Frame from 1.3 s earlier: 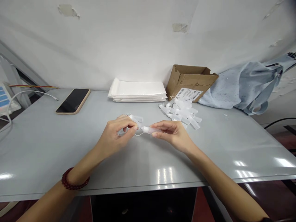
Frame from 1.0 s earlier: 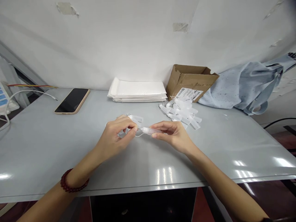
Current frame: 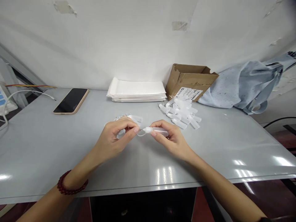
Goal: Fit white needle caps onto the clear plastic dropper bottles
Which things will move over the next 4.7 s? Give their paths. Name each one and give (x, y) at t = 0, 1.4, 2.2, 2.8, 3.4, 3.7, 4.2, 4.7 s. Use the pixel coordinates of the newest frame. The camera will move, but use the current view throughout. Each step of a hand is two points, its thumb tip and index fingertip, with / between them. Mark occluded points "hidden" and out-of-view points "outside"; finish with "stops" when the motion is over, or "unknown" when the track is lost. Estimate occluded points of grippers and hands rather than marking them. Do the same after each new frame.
clear plastic dropper bottle with white cap: (154, 131) (153, 132) (153, 132) (152, 130) (141, 130) (143, 135) stops
clear plastic dropper bottle with white cap: (163, 109) (163, 109) (163, 109) (163, 109) (163, 109) (163, 110) (161, 115) (159, 118)
left hand: (137, 129)/(138, 136) (137, 128)/(137, 138) (138, 129)/(138, 136) (136, 127)/(136, 135) (133, 122)/(131, 129) (129, 119)/(130, 121) (133, 121)/(133, 121) (141, 128)/(141, 130)
right hand: (151, 133)/(150, 132) (149, 136)/(147, 133) (149, 135)/(148, 133) (148, 135)/(147, 132) (165, 114)/(162, 110) (165, 113)/(161, 114) (162, 116)/(168, 117) (161, 120)/(168, 121)

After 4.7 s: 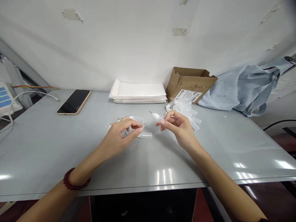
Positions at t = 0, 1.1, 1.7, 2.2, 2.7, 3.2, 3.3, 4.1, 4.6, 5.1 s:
clear plastic dropper bottle with white cap: (160, 119) (156, 125) (154, 129) stops
left hand: (142, 129)/(142, 131) (139, 126)/(138, 133) (137, 126)/(139, 134) (137, 126)/(139, 134) (138, 128)/(139, 136) (139, 131)/(139, 140) (139, 131)/(138, 141) (139, 130)/(138, 141) (135, 125)/(136, 138) (138, 129)/(136, 138)
right hand: (161, 121)/(168, 123) (156, 129)/(161, 124) (154, 135)/(156, 128) (153, 135)/(155, 130) (155, 133)/(155, 131) (155, 130)/(155, 132) (154, 130)/(154, 133) (152, 131)/(151, 132) stops

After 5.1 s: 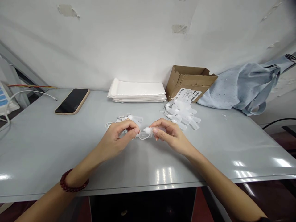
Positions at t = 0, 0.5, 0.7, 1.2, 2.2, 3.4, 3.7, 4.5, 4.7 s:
clear plastic dropper bottle with white cap: (152, 131) (151, 131) (152, 131) (151, 132) (149, 126) (145, 128) stops
clear plastic dropper bottle with white cap: (180, 125) (180, 125) (180, 125) (180, 125) (180, 125) (171, 126) (163, 126) (157, 146) (157, 146)
left hand: (137, 128)/(136, 138) (138, 129)/(136, 138) (138, 129)/(136, 138) (139, 130)/(137, 139) (136, 124)/(134, 133) (131, 123)/(128, 132) (136, 124)/(136, 130) (141, 125)/(143, 129) (142, 129)/(142, 133)
right hand: (152, 130)/(150, 131) (151, 130)/(149, 131) (151, 131)/(149, 132) (150, 131)/(149, 133) (152, 127)/(152, 124) (172, 128)/(172, 127) (163, 130)/(165, 132) (160, 150)/(166, 151) (158, 150)/(165, 151)

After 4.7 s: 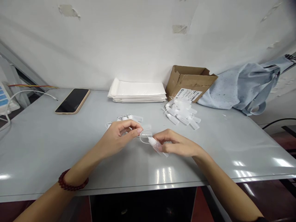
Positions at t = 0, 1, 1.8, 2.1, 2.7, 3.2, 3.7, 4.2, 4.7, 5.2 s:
clear plastic dropper bottle with white cap: (157, 146) (157, 137) (156, 139) (155, 139) (155, 139) (156, 138) (156, 139) (156, 138) stops
right hand: (158, 149)/(165, 151) (160, 142)/(163, 145) (157, 144)/(161, 148) (157, 144)/(162, 148) (157, 145)/(160, 147) (158, 143)/(163, 144) (158, 145)/(163, 144) (152, 142)/(162, 146) (147, 138)/(156, 146) (147, 139)/(158, 146)

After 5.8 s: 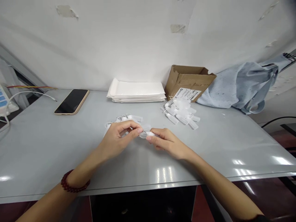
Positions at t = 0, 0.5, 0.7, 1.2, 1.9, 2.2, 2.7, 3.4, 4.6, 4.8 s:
clear plastic dropper bottle with white cap: (153, 136) (153, 138) (152, 138) (152, 135) (146, 130) stops
clear plastic dropper bottle with white cap: (172, 119) (172, 119) (172, 119) (172, 119) (172, 119) (171, 119) (163, 128) (159, 138) (156, 134) (155, 132)
left hand: (142, 129)/(142, 134) (142, 132)/(142, 138) (143, 132)/(142, 139) (139, 124)/(141, 131) (135, 125)/(135, 129) (132, 121)/(131, 123) (137, 122)/(137, 122) (141, 126)/(141, 130) stops
right hand: (146, 137)/(155, 145) (146, 140)/(154, 148) (144, 139)/(155, 148) (145, 136)/(155, 143) (172, 118)/(171, 114) (172, 121)/(170, 118) (162, 127)/(157, 127) (157, 135)/(152, 138) (155, 133)/(149, 136) (154, 131)/(148, 134)

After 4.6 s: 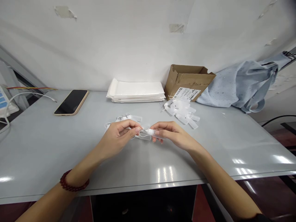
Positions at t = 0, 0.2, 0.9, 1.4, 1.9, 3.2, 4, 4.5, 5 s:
clear plastic dropper bottle with white cap: (155, 134) (154, 132) (151, 132) (149, 134) (148, 133) (149, 135) (150, 123) (153, 124) (154, 125)
left hand: (141, 127)/(141, 133) (140, 128)/(141, 132) (140, 128)/(140, 132) (140, 128)/(140, 134) (137, 124)/(138, 129) (140, 130)/(140, 135) (133, 119)/(135, 119) (131, 118)/(133, 119) (130, 118)/(132, 119)
right hand: (154, 132)/(149, 135) (153, 131)/(148, 134) (151, 134)/(146, 137) (148, 135)/(142, 135) (148, 133)/(143, 137) (147, 136)/(141, 135) (153, 127)/(145, 120) (157, 124)/(150, 121) (181, 108)/(179, 106)

